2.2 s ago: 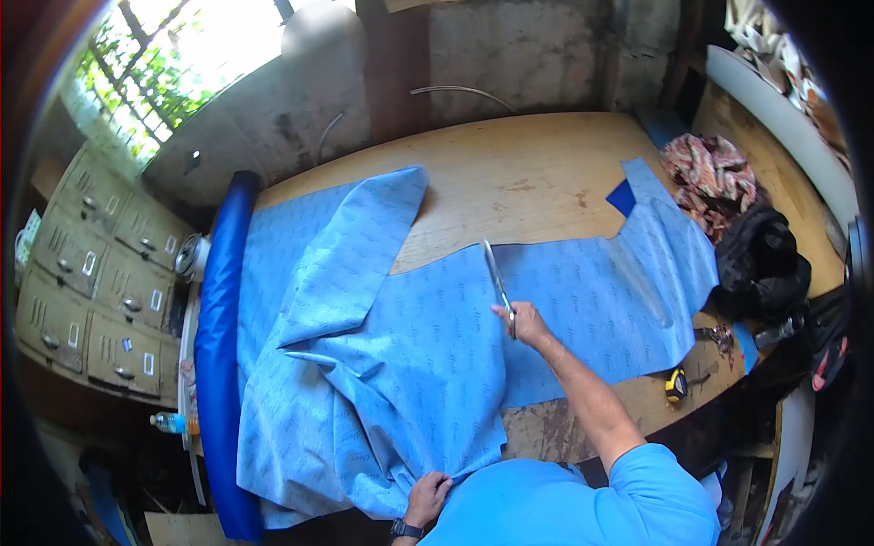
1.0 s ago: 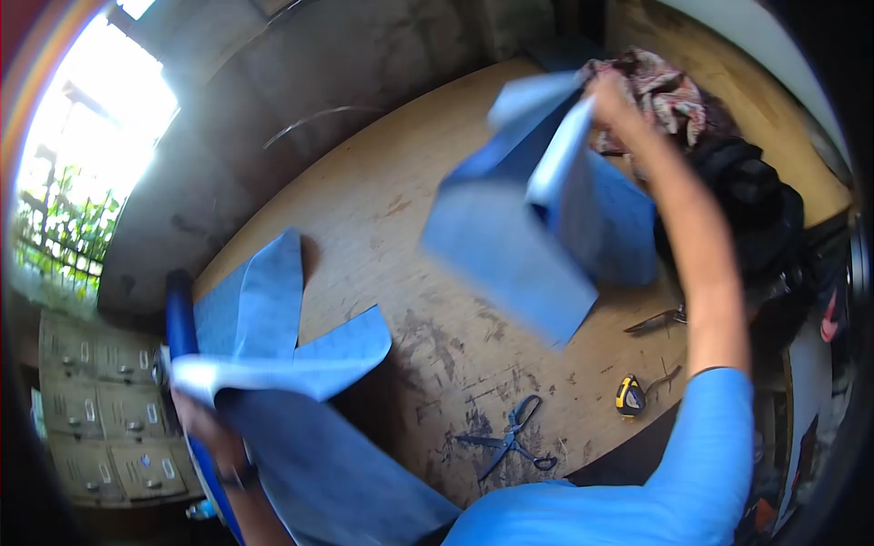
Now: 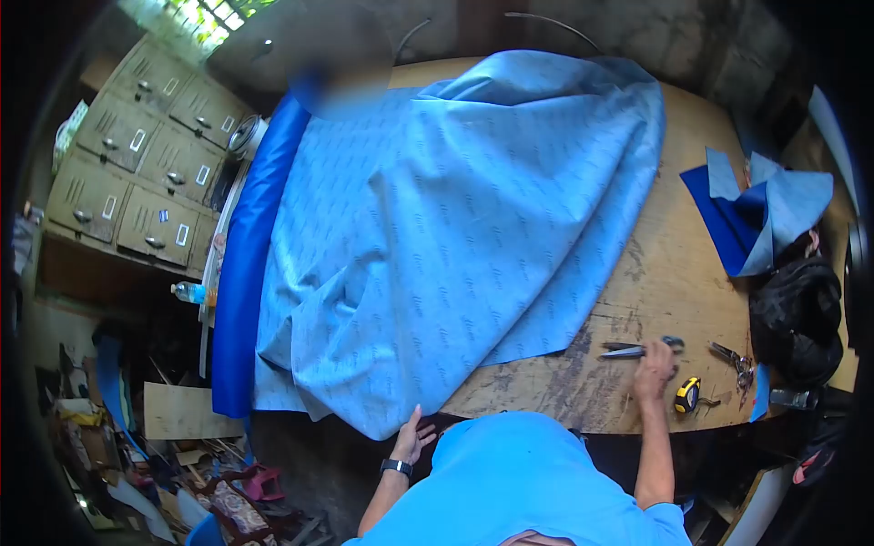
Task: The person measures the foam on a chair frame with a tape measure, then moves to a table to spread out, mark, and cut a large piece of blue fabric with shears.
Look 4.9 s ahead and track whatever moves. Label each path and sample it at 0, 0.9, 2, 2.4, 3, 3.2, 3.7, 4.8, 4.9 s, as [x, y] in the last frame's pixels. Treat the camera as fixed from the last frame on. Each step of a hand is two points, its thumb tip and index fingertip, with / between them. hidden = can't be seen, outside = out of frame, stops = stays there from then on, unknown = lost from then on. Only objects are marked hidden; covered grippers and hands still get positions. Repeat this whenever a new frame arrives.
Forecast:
large blue fabric sheet: [457, 232] [415, 214] [384, 82] [417, 149] [451, 206] [466, 207] [491, 228] [557, 290] [592, 302]
large metal shears: [642, 349] [673, 351] [673, 351] [673, 351] [673, 351] [673, 351] hidden hidden hidden
left hand: [418, 408]/[427, 412] [159, 325]/[175, 297] [105, 222]/[107, 221] [206, 301]/[211, 304] [229, 306]/[229, 313] [232, 306]/[229, 311] [269, 336]/[260, 337] unknown
right hand: [644, 357]/[646, 345] [664, 249]/[651, 232] unknown

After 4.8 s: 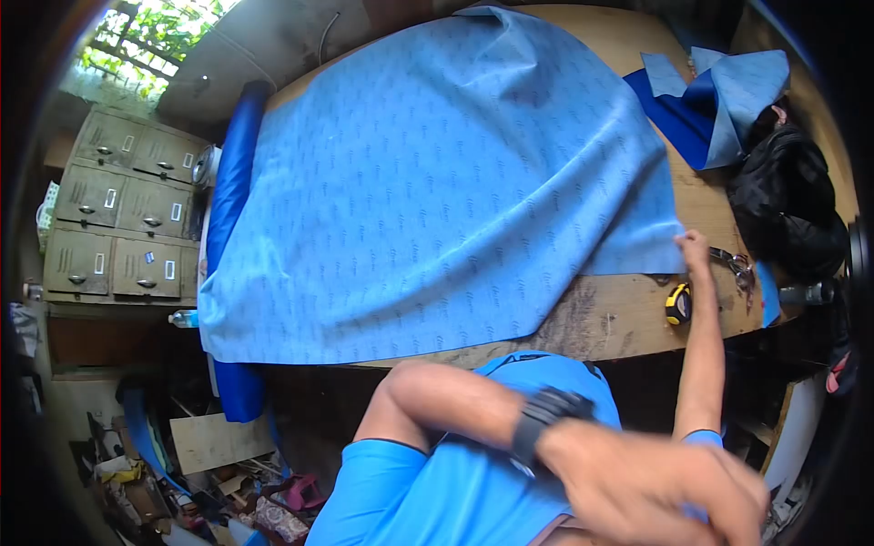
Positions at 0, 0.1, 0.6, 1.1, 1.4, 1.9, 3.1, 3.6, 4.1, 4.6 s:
large blue fabric sheet: [437, 198] [460, 193] [600, 178] [556, 165] [541, 167] [541, 167] [494, 187] [437, 189] [437, 189] [486, 196]
large metal shears: hidden hidden hidden hidden hidden hidden hidden [657, 248] [650, 303] [707, 384]
yellow and black tape measure: [679, 304] [679, 304] [679, 304] [679, 304] [679, 304] [683, 291] [478, 362] [477, 366] [515, 302] [675, 316]
silver-handled scissors with dark blades: [732, 262] [732, 262] [732, 262] [732, 262] [736, 273] [717, 276] [737, 278] stops
right hand: [677, 235]/[681, 239] [697, 226]/[700, 230] [723, 230]/[722, 230] [698, 267]/[709, 272] [734, 262]/[732, 257] [724, 312]/[732, 299] [691, 270]/[696, 262] [654, 264]/[653, 251] [650, 341]/[653, 339] [661, 394]/[665, 400]

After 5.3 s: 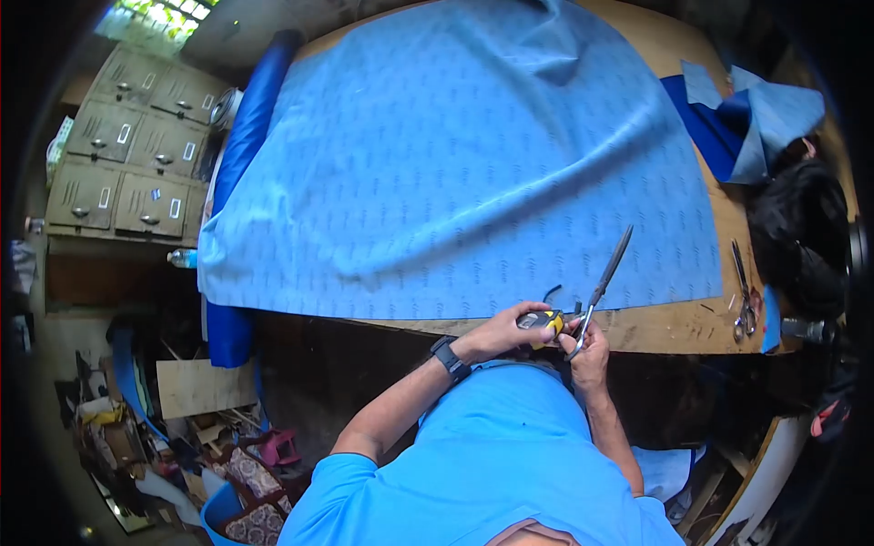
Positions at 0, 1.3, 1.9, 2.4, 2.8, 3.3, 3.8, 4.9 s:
large metal shears: [598, 293] [600, 319] [624, 361] [493, 371] [515, 376] [474, 365] [483, 354] [486, 352]
yellow and black tape measure: [542, 325] [263, 332] [336, 313] [368, 298] [369, 293] stops
left hand: [550, 334]/[547, 311] [283, 333]/[289, 323] [344, 310]/[346, 307] [379, 294]/[379, 294] stops
right hand: [560, 338]/[569, 326] [567, 329]/[574, 329] [588, 354]/[588, 371] [463, 383]/[477, 395] [497, 384]/[494, 399] [464, 389]/[467, 403] [467, 381]/[479, 393] [469, 378]/[482, 391]

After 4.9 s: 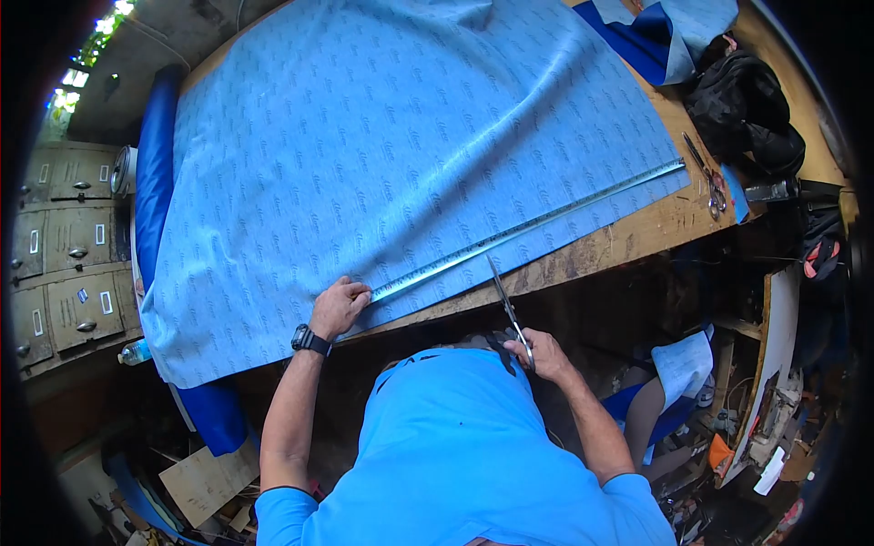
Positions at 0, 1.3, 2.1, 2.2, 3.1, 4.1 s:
large blue fabric sheet: [389, 171] [381, 162] [384, 153] [378, 153] [366, 145] [367, 134]
large metal shears: [509, 311] [496, 285] [484, 247] [482, 244] [462, 196] [444, 162]
yellow and black tape measure: [361, 298] [414, 307] [392, 304] [391, 304] [374, 302] [364, 304]
left hand: [366, 296]/[366, 293] [428, 313]/[417, 294] [414, 307]/[413, 303] [412, 306]/[412, 302] [388, 303]/[387, 298] [379, 305]/[378, 300]
right hand: [506, 345]/[521, 353] [488, 317]/[506, 330] [478, 276]/[499, 293] [475, 271]/[498, 290] [453, 220]/[476, 241] [436, 185]/[461, 211]

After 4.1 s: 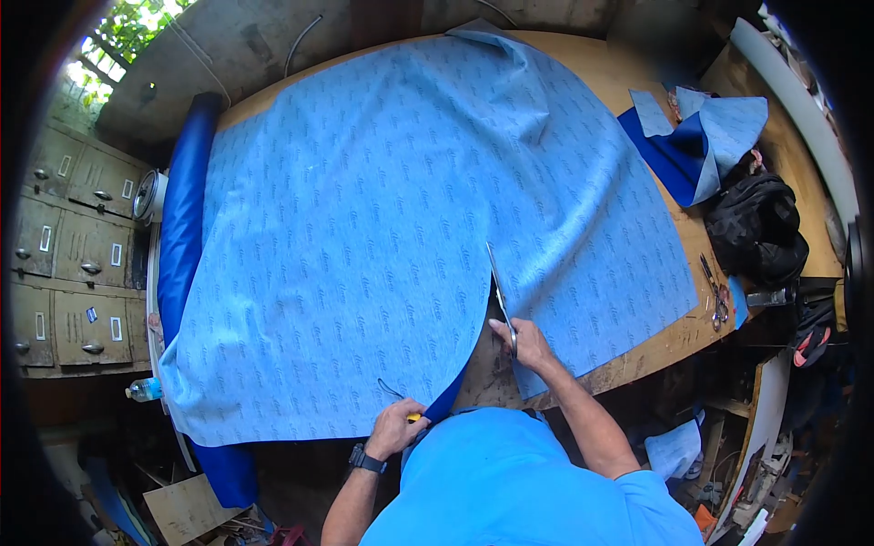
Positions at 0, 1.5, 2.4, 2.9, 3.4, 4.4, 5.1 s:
large blue fabric sheet: [417, 239] [420, 178] [415, 161] [412, 144] [408, 179] [402, 255] [387, 262]
large metal shears: [500, 300] [479, 208] [465, 179] [459, 163] [559, 265] [676, 433] [608, 422]
yellow and black tape measure: [412, 418] [363, 430] [330, 422] [325, 422] hidden hidden hidden
left hand: [427, 421]/[425, 415] [378, 417]/[374, 406] [345, 411]/[343, 413] [334, 410]/[337, 410] unknown
right hand: [492, 324]/[508, 345] [468, 219]/[482, 247] [452, 182]/[466, 210] [444, 162]/[459, 192] unknown

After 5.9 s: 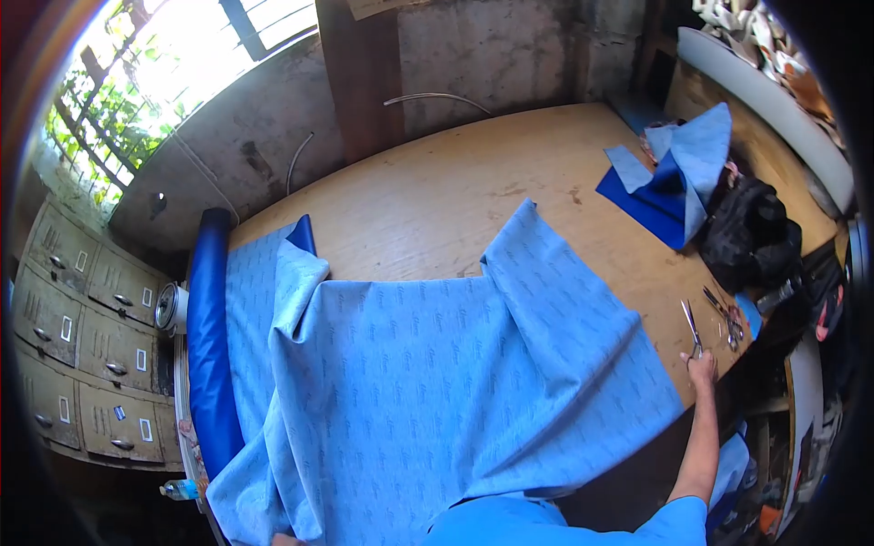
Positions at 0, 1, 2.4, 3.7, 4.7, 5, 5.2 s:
large blue fabric sheet: [423, 382] [416, 351] [414, 439] [504, 347] [413, 438] stops
large metal shears: [694, 334] [685, 330] [685, 330] [685, 330] [583, 496] [486, 540] [478, 529]
left hand: [301, 533]/[294, 536] [346, 310]/[344, 302] [400, 413]/[401, 399] [388, 470]/[380, 469] [441, 522]/[434, 520] stops
right hand: [683, 358]/[700, 357] [556, 244]/[557, 239] [751, 391]/[750, 387] [676, 366]/[676, 363] [575, 519]/[575, 522] outside outside

